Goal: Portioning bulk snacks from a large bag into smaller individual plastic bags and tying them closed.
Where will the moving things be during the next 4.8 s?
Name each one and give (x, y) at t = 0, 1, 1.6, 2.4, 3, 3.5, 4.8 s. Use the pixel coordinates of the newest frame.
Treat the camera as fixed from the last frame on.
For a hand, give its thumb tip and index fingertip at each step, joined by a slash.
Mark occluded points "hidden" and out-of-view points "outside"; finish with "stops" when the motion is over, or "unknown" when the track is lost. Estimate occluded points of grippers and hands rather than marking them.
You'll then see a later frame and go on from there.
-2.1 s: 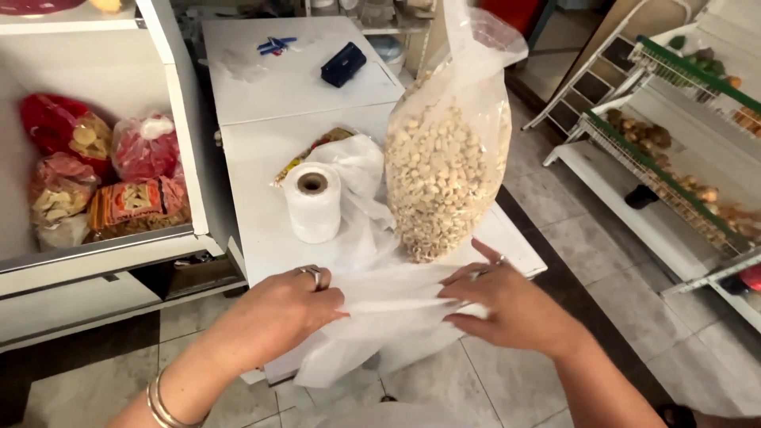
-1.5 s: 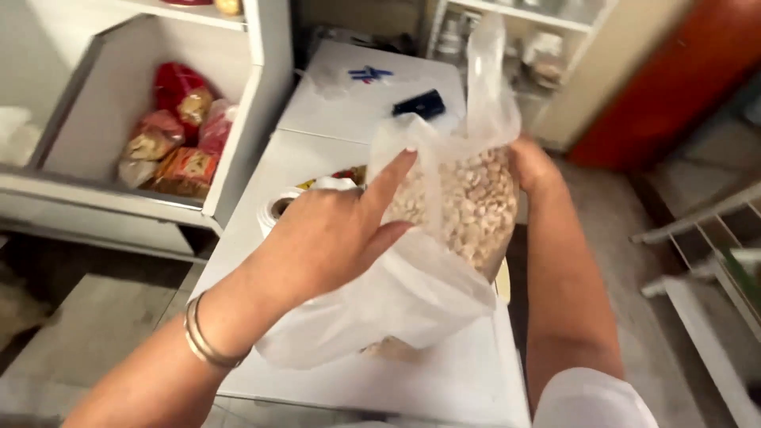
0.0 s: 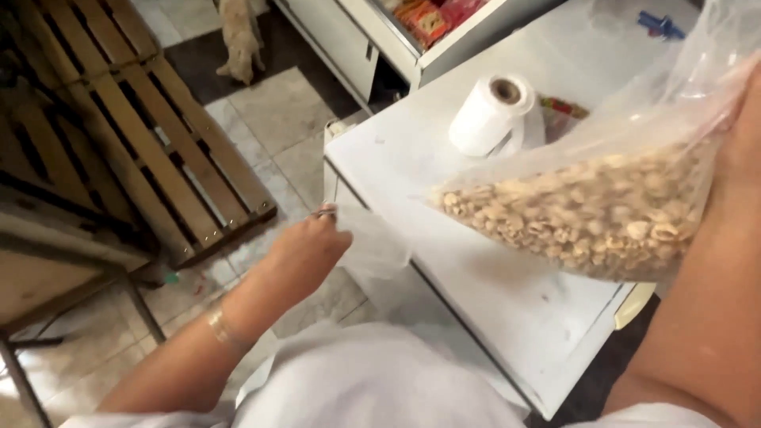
large clear bag of puffed snacks: (606, 202) (544, 199) (540, 208) (533, 209) (527, 211) (536, 211) (600, 178)
small clear plastic bag: (371, 247) (357, 277) (357, 278) (355, 277) (344, 269) (346, 251) (648, 134)
left hand: (306, 248)/(328, 249) (343, 270)/(337, 270) (342, 272)/(345, 260) (338, 269)/(344, 256) (328, 271)/(333, 270) (334, 255)/(340, 258) (650, 119)/(636, 122)
right hand: (751, 68)/(741, 39) (502, 110)/(499, 130) (483, 137)/(480, 148) (471, 149)/(466, 153) (515, 131)/(507, 137) (618, 107)/(643, 97) outside

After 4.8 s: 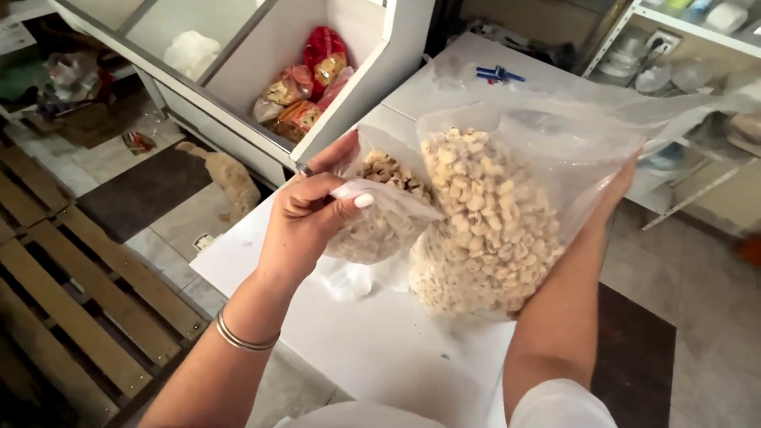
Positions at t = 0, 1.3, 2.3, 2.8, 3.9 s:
large clear bag of puffed snacks: (493, 214) (478, 217) stops
small clear plastic bag: (375, 212) (339, 234) (308, 344) (302, 343) (335, 339)
left hand: (366, 201)/(363, 204) (318, 241)/(317, 236) (251, 329)/(242, 321) (234, 325)/(226, 323) (332, 309)/(330, 306)
right hand: (640, 169)/(646, 138) (538, 262)/(550, 246) (396, 321)/(403, 324) (394, 308)/(396, 312) (349, 286)/(356, 276)

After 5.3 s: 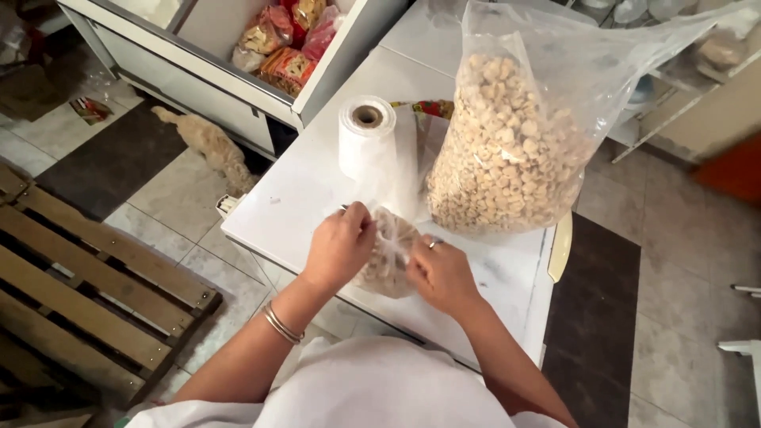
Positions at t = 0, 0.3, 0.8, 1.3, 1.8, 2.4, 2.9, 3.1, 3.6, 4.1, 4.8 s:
small clear plastic bag: (388, 256) (397, 280) (387, 277) (392, 271) (387, 271) (384, 272) (371, 277) (341, 266) (286, 185) (318, 169) (314, 165)
small clear plastic bag: (390, 181) (390, 181) (390, 181) (390, 181) (390, 181) (390, 181) (390, 181) (390, 181) (365, 195) (388, 187) (407, 195)
left hand: (372, 227)/(365, 227) (393, 242)/(389, 240) (387, 250)/(381, 244) (387, 247)/(388, 249) (389, 247)/(384, 241) (373, 245)/(371, 242) (362, 283)/(351, 241) (321, 259)/(304, 231) (279, 181)/(255, 156) (318, 161)/(288, 132) (400, 224)/(407, 219)
right hand: (408, 260)/(419, 267) (410, 237)/(409, 242) (402, 235)/(391, 230) (401, 246)/(401, 239) (407, 253)/(407, 242) (409, 256)/(418, 265) (389, 252)/(387, 256) (390, 221)/(380, 214) (392, 198)/(386, 191) (418, 194)/(428, 176) (421, 229)/(438, 209)

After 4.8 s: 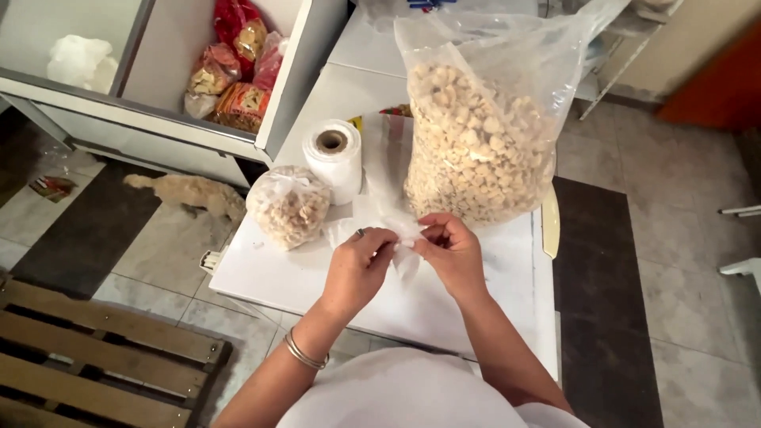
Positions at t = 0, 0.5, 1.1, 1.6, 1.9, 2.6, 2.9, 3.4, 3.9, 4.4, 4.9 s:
large clear bag of puffed snacks: (482, 133) (482, 133) (482, 133) (482, 133) (482, 133) (482, 133) (482, 133) (483, 135) (500, 120) (488, 193) (477, 252)
small clear plastic bag: (386, 232) (391, 241) (383, 244) (407, 287) (420, 286) (430, 291) (418, 279) (376, 249) (339, 336) (325, 395) (351, 410)
left hand: (389, 247)/(395, 240) (388, 258)/(391, 257) (422, 292)/(419, 263) (402, 314)/(393, 320) (367, 330)/(362, 322) (338, 303)/(358, 304) (332, 283)/(321, 278) (332, 296)/(304, 303) (315, 375)/(284, 402) (312, 411)/(299, 416) outside/(332, 412)
right hand: (411, 245)/(424, 222) (414, 256)/(427, 242) (426, 252)/(431, 227) (452, 306)/(446, 272) (473, 283)/(488, 283) (476, 276)/(488, 278) (604, 116)/(627, 93) (546, 59)/(540, 57) outside (527, 105)/(552, 83) (426, 221)/(426, 228)

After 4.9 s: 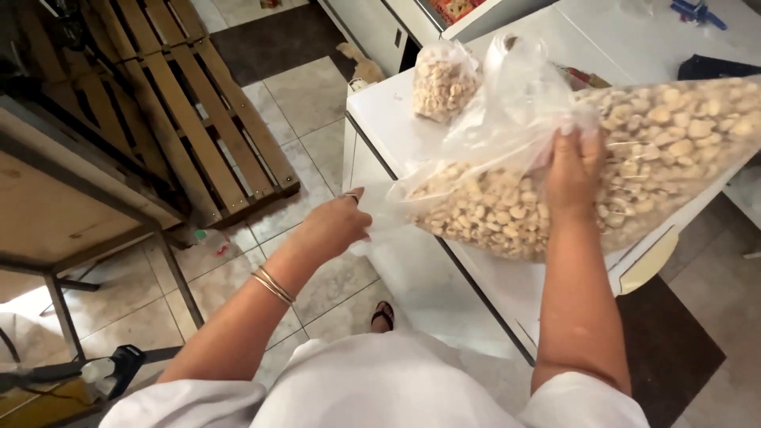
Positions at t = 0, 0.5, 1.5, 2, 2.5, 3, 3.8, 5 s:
large clear bag of puffed snacks: (583, 172) (561, 181) (539, 185) (537, 184) (531, 187) (528, 187) (525, 185) (524, 178)
small clear plastic bag: (386, 226) (390, 241) (387, 257) (386, 253) (382, 255) (376, 255) (367, 245) (355, 217)
left hand: (363, 238)/(368, 227) (376, 250)/(378, 240) (378, 248)/(386, 236) (376, 244)/(386, 231) (374, 244)/(380, 233) (370, 247)/(375, 237) (358, 245)/(361, 237) (351, 234)/(349, 235)
right hand: (562, 118)/(554, 129) (507, 154)/(499, 157) (494, 162)/(488, 160) (487, 170)/(482, 169) (487, 166)/(485, 173) (488, 160)/(488, 164) (518, 135)/(514, 135) (552, 113)/(551, 110)

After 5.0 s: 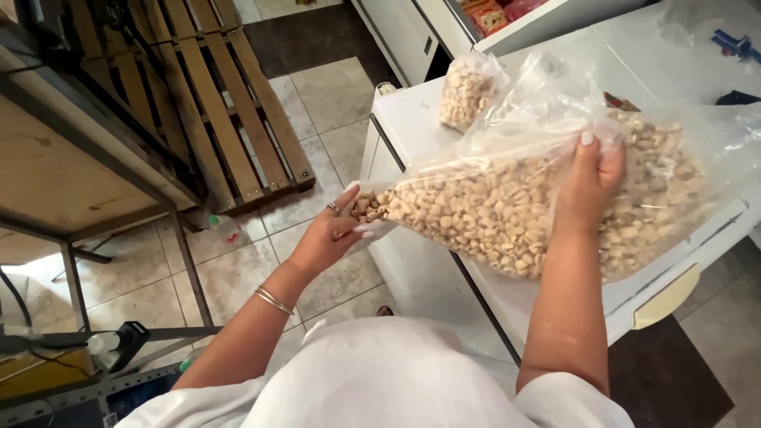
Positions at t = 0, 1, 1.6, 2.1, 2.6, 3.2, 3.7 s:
large clear bag of puffed snacks: (553, 196) (662, 147) (701, 169) (722, 134) stops
small clear plastic bag: (375, 218) (553, 108) (620, 125) (596, 132) (559, 157) (551, 156) (539, 158)
left hand: (369, 234)/(366, 235) (537, 113)/(542, 114) (606, 126)/(607, 122) (577, 135)/(579, 135) (539, 150)/(540, 144) (515, 117)/(505, 112) (509, 111)/(496, 117)
right hand: (587, 134)/(586, 131) outside outside outside (628, 187)/(622, 177) (639, 181)/(627, 172) (600, 191)/(600, 186)

